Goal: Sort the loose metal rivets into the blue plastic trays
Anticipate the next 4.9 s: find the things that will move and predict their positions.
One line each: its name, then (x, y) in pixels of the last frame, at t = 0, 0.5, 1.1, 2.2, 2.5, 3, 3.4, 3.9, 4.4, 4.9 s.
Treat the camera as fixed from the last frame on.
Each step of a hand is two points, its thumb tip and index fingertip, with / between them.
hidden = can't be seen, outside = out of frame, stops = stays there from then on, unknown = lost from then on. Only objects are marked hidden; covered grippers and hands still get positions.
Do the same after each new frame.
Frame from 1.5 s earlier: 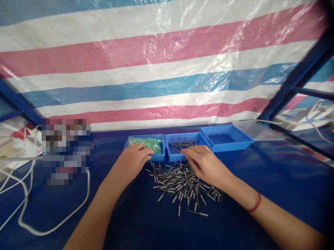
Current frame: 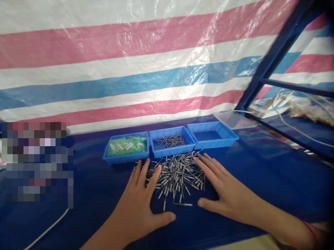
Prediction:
metal rivet: hidden hidden hidden (170, 153) (169, 155) (170, 157) (174, 141) hidden hidden hidden
left hand: (171, 217)/(160, 168) (171, 187)/(172, 167) (178, 193)/(175, 169) (168, 157)/(169, 157) (166, 159)/(169, 157) (168, 160)/(172, 161) (153, 158)/(157, 158) (153, 163)/(156, 167) (172, 168)/(174, 164) (173, 168)/(173, 172)
right hand: (200, 201)/(197, 160) (178, 190)/(164, 173) (201, 162)/(198, 162) (174, 153)/(172, 153) (172, 158)/(171, 160) (175, 162)/(171, 159) (177, 143)/(175, 140) (174, 166)/(173, 170) (174, 159)/(171, 161) (173, 162)/(172, 163)

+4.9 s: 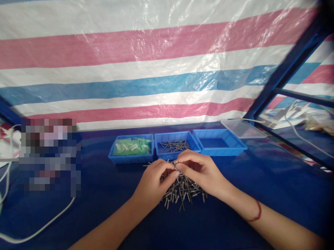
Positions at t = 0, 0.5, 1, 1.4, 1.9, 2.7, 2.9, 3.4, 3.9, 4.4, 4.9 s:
metal rivet: (175, 165) (170, 163) (204, 139) (206, 140) (210, 140) stops
metal rivet: hidden hidden hidden hidden hidden hidden hidden (176, 172) (176, 167) (182, 149) (198, 146)
left hand: (176, 173)/(176, 176) (168, 166)/(169, 165) (180, 192)/(176, 181) (163, 164)/(166, 157) (164, 165)/(167, 163) (174, 175)/(177, 176) (177, 176)/(179, 173) (177, 175)/(174, 186) (172, 170)/(174, 173) (171, 170)/(172, 166) (173, 177)/(174, 176)
right hand: (177, 167)/(176, 167) (181, 166)/(176, 167) (207, 140)/(209, 140) (204, 146)/(201, 147) (208, 163)/(203, 164) (215, 171)/(215, 173) (196, 173)/(198, 177) (179, 172)/(177, 167) (180, 168)/(178, 168) (192, 152)/(188, 155) (198, 144)/(201, 146)

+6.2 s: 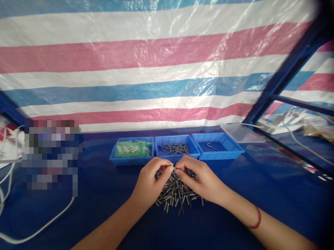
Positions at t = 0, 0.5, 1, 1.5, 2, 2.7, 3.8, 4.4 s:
metal rivet: (174, 167) (174, 166) (181, 159) (207, 138) hidden hidden hidden hidden
metal rivet: hidden hidden hidden hidden (175, 168) (173, 167) (215, 136) hidden
left hand: (170, 168)/(173, 168) (170, 168)/(174, 167) (170, 170)/(173, 167) (167, 174)/(169, 177) (172, 170)/(174, 170) (170, 169)/(172, 169) (172, 180)/(173, 174) (175, 184)/(179, 180)
right hand: (178, 171)/(180, 177) (178, 169)/(178, 173) (190, 157)/(190, 161) (208, 140)/(206, 140) (178, 174)/(176, 179) (176, 173)/(174, 176) (214, 136)/(214, 133) (186, 161)/(183, 163)

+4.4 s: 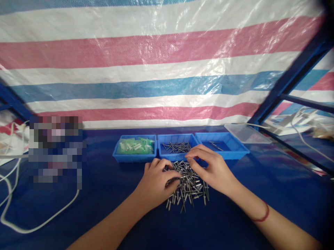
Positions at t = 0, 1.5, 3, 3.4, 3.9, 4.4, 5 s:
metal rivet: (179, 178) (175, 168) hidden hidden hidden hidden hidden
metal rivet: hidden hidden hidden (169, 162) (177, 164) (179, 162) (213, 132)
left hand: (178, 182)/(182, 179) (173, 166)/(175, 170) (167, 171)/(165, 171) (165, 164)/(168, 166) (174, 168)/(178, 170) (173, 167)/(174, 169) (168, 169)/(171, 170)
right hand: (190, 159)/(186, 161) (176, 175)/(174, 175) (212, 139)/(214, 132) (186, 164)/(182, 163) (182, 166)/(182, 166) (184, 164)/(182, 165) (218, 137)/(218, 136)

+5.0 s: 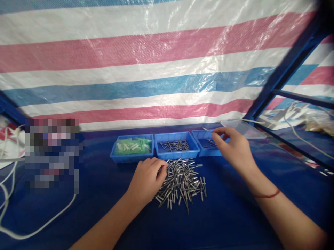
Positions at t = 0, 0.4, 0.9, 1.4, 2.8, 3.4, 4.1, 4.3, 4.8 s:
metal rivet: hidden hidden (174, 167) (173, 166) (212, 132) hidden hidden hidden hidden
left hand: (165, 167)/(167, 169) (169, 173)/(168, 176) (172, 169)/(173, 169) (170, 165)/(170, 166) (168, 167)/(169, 169) (169, 174)/(169, 178) (161, 170)/(170, 170) (169, 172)/(173, 169) (171, 165)/(172, 168)
right hand: (213, 134)/(213, 133) (190, 151)/(186, 151) (177, 169)/(173, 171) (176, 170)/(173, 172) (213, 134)/(212, 136) (177, 173)/(177, 172) (177, 175)/(176, 178) (177, 168)/(177, 171) (175, 171)/(172, 172)

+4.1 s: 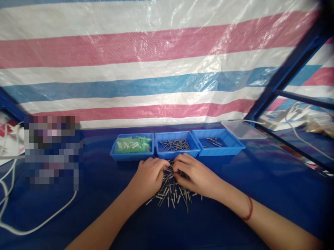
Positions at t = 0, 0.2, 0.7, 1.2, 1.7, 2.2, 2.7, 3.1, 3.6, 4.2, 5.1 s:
metal rivet: hidden (173, 165) (173, 163) (177, 162) (211, 134) hidden hidden hidden hidden hidden hidden
metal rivet: hidden hidden hidden hidden hidden hidden (175, 166) (176, 164) (175, 161) (196, 138) hidden
left hand: (162, 169)/(170, 168) (169, 170)/(174, 168) (172, 164)/(173, 167) (170, 162)/(171, 165) (173, 171)/(174, 170) (175, 177)/(174, 176) (173, 169)/(174, 171) (174, 167)/(176, 170) (174, 167)/(174, 170) (169, 166)/(172, 158) (162, 169)/(168, 168)
right hand: (177, 174)/(176, 177) (178, 167)/(178, 170) (175, 170)/(173, 171) (179, 164)/(178, 165) (216, 133)/(214, 135) (198, 145)/(195, 145) (183, 161)/(181, 161) (179, 164)/(177, 165) (179, 163)/(176, 164) (202, 142)/(199, 144) (179, 168)/(173, 164)

